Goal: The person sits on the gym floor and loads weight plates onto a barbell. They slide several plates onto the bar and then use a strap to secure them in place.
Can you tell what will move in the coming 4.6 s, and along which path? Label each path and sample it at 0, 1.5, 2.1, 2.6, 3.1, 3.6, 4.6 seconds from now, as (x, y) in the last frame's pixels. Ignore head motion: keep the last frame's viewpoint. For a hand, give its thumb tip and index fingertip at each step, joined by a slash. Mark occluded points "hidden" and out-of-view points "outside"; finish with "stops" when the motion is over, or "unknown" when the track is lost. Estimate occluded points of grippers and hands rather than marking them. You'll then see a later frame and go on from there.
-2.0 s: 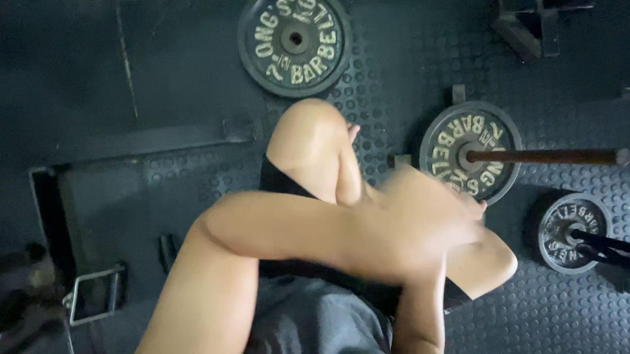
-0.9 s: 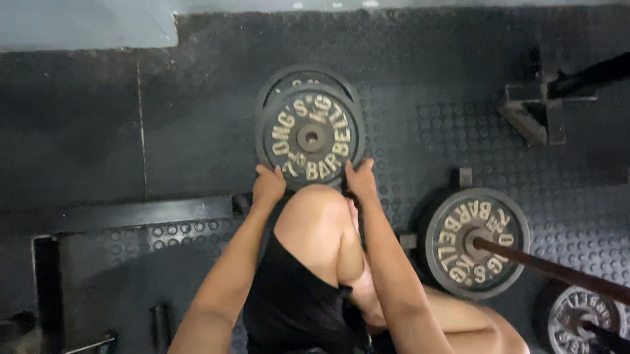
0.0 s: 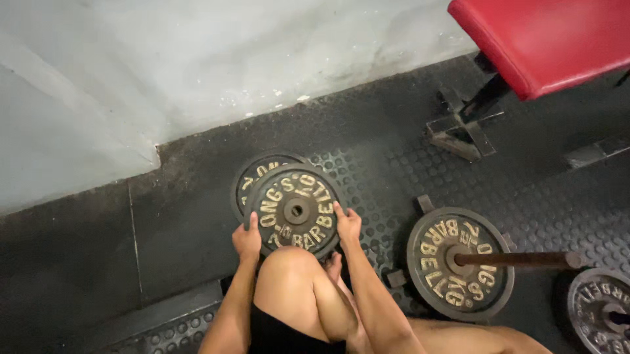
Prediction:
7.5 kg black weight plate: (296, 210) outside (629, 303) outside (602, 286) (586, 287) (566, 282)
left hand: (254, 217)/(255, 233) (488, 218)/(488, 225) (492, 212)/(502, 223) (497, 225)/(507, 230) (477, 221)/(479, 198) (473, 229)/(474, 206) (465, 239)/(467, 223)
right hand: (339, 207)/(340, 216) outside (621, 340)/(612, 332) outside (581, 342)/(577, 331) (581, 338)/(576, 323) (555, 329)/(575, 316)

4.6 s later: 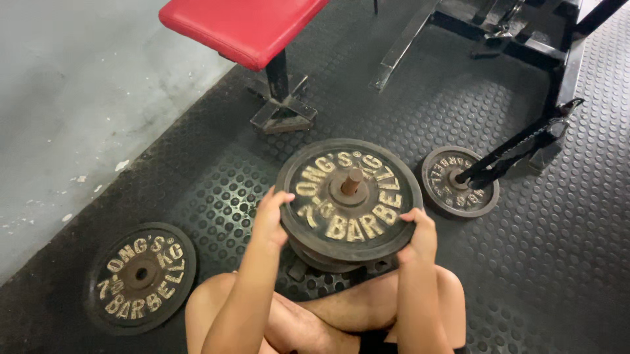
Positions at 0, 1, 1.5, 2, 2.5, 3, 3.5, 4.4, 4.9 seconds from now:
7.5 kg black weight plate: (349, 197) (347, 204) (344, 207) (343, 210) (341, 211) (340, 216) (340, 213) (337, 217) (337, 218)
left hand: (296, 206)/(293, 192) (297, 223)/(297, 229) (296, 198)/(291, 205) (295, 209)/(285, 220) (299, 219)/(286, 228) (296, 210)/(285, 218) (303, 235)/(297, 248) (359, 271)/(357, 268) (358, 278)/(355, 273)
right hand: (404, 225)/(412, 205) (399, 214)/(401, 197) (388, 242)/(393, 236) (390, 233)/(391, 229) (388, 231)/(390, 230) (380, 243)/(381, 244) (383, 226)/(382, 226) (379, 226)/(384, 234) (381, 231)/(385, 236)

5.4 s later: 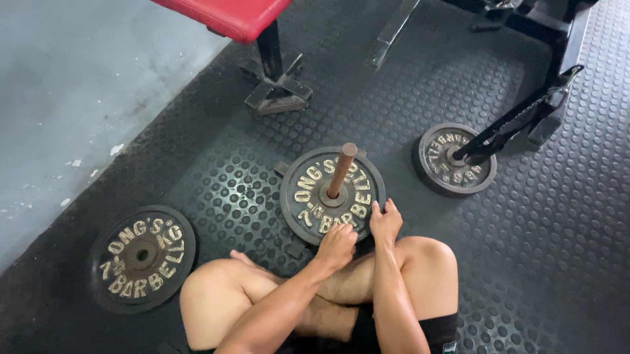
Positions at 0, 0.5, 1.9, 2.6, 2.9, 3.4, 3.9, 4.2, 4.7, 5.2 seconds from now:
7.5 kg black weight plate: (143, 257) (143, 257) (136, 259) (155, 261) (161, 265) (165, 271) (181, 277) (181, 280) (164, 296) (179, 344)
left hand: (355, 253)/(352, 248) (355, 247)/(354, 246) (176, 299)/(143, 305) (177, 300)/(153, 309) (123, 255)/(104, 257) (131, 238)/(119, 241) (148, 249)/(139, 256) (149, 252)/(139, 258) (124, 322)/(120, 329) outside
right hand: (376, 206)/(383, 205) (377, 206)/(384, 203) (106, 256)/(104, 223) (132, 231)/(138, 217) (146, 229)/(148, 221) (142, 233)/(142, 226) (152, 250)/(152, 238) (144, 260)/(153, 243) (138, 281)/(146, 257) outside/(154, 317)

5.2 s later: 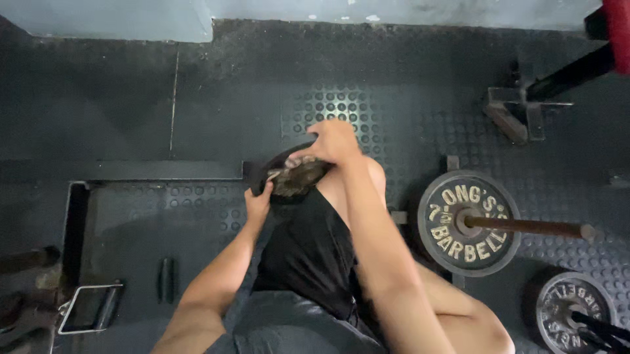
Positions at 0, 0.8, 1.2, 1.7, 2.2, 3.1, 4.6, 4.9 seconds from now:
7.5 kg black weight plate: (296, 174) (305, 184) (306, 189) (323, 228) (401, 321) (597, 238) (524, 232) (501, 225)
left hand: (270, 185)/(268, 191) (279, 205)/(274, 205) (276, 199)/(267, 204) (285, 211)/(275, 184) (359, 266)/(374, 254) (579, 147)/(592, 170) (492, 185)/(487, 195) (513, 174)/(497, 178)
right hand: (294, 163)/(314, 147) (323, 189)/(341, 173) (330, 194)/(352, 188) (402, 233)/(398, 238) outside/(441, 350) (618, 319)/(628, 297) (568, 282)/(570, 269) (495, 287)/(499, 280)

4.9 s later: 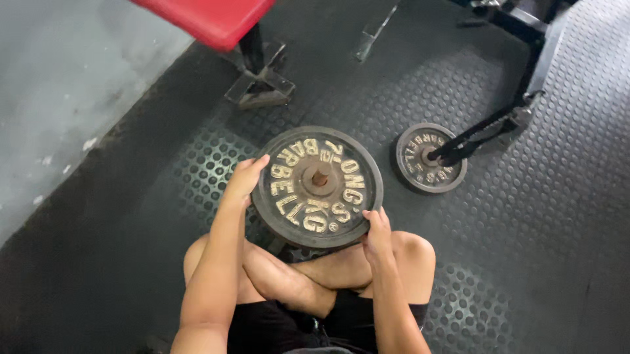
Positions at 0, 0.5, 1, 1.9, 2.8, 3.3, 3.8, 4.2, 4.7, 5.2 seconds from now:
left hand: (274, 160)/(275, 167) (262, 191)/(265, 199) (268, 187)/(262, 199) (273, 206)/(268, 219) (277, 202)/(257, 204) (331, 248)/(333, 231) (337, 251)/(331, 243) (338, 252)/(330, 244) (339, 246)/(330, 233) (333, 178)/(311, 162)
right hand: (366, 217)/(367, 207) (372, 194)/(368, 188) (368, 198)/(364, 195) (365, 192)/(361, 196) (359, 204)/(354, 209) (354, 204)/(355, 206) (355, 209)/(360, 202) (356, 211)/(366, 204) (350, 207)/(368, 198) (311, 164)/(322, 178)

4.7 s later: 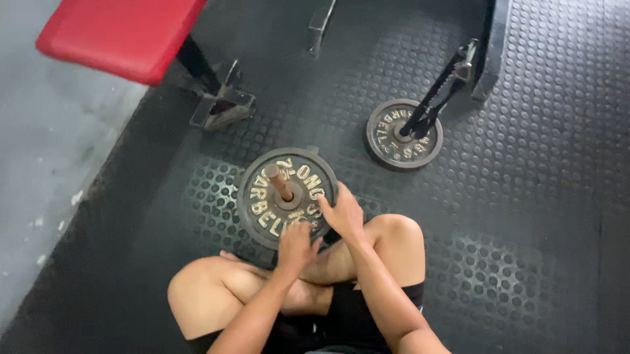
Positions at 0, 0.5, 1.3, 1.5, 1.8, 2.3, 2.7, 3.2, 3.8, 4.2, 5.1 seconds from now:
black loading pin with small plates and strap: (405, 133) (405, 133) (405, 133) (405, 133) (405, 133) (405, 133) (410, 130) (404, 139) (411, 153) (435, 212) (468, 225)
left hand: (321, 244)/(309, 234) (289, 181)/(266, 171) (276, 217)/(268, 225) (292, 185)/(289, 196) (289, 180)/(290, 193) (292, 182)/(294, 192) (289, 179)/(289, 190) (285, 187)/(286, 201) (283, 186)/(285, 198) (283, 189)/(282, 198) (549, 238)/(560, 223)
right hand: (320, 204)/(338, 191) (259, 173)/(274, 184) (258, 162)/(263, 167) (260, 177)/(267, 168) (425, 69)/(498, 58) (482, 78)/(471, 89) (469, 78)/(467, 62) (424, 97)/(436, 91) (454, 112)/(452, 135) (490, 169)/(492, 191) (584, 226)/(599, 216)

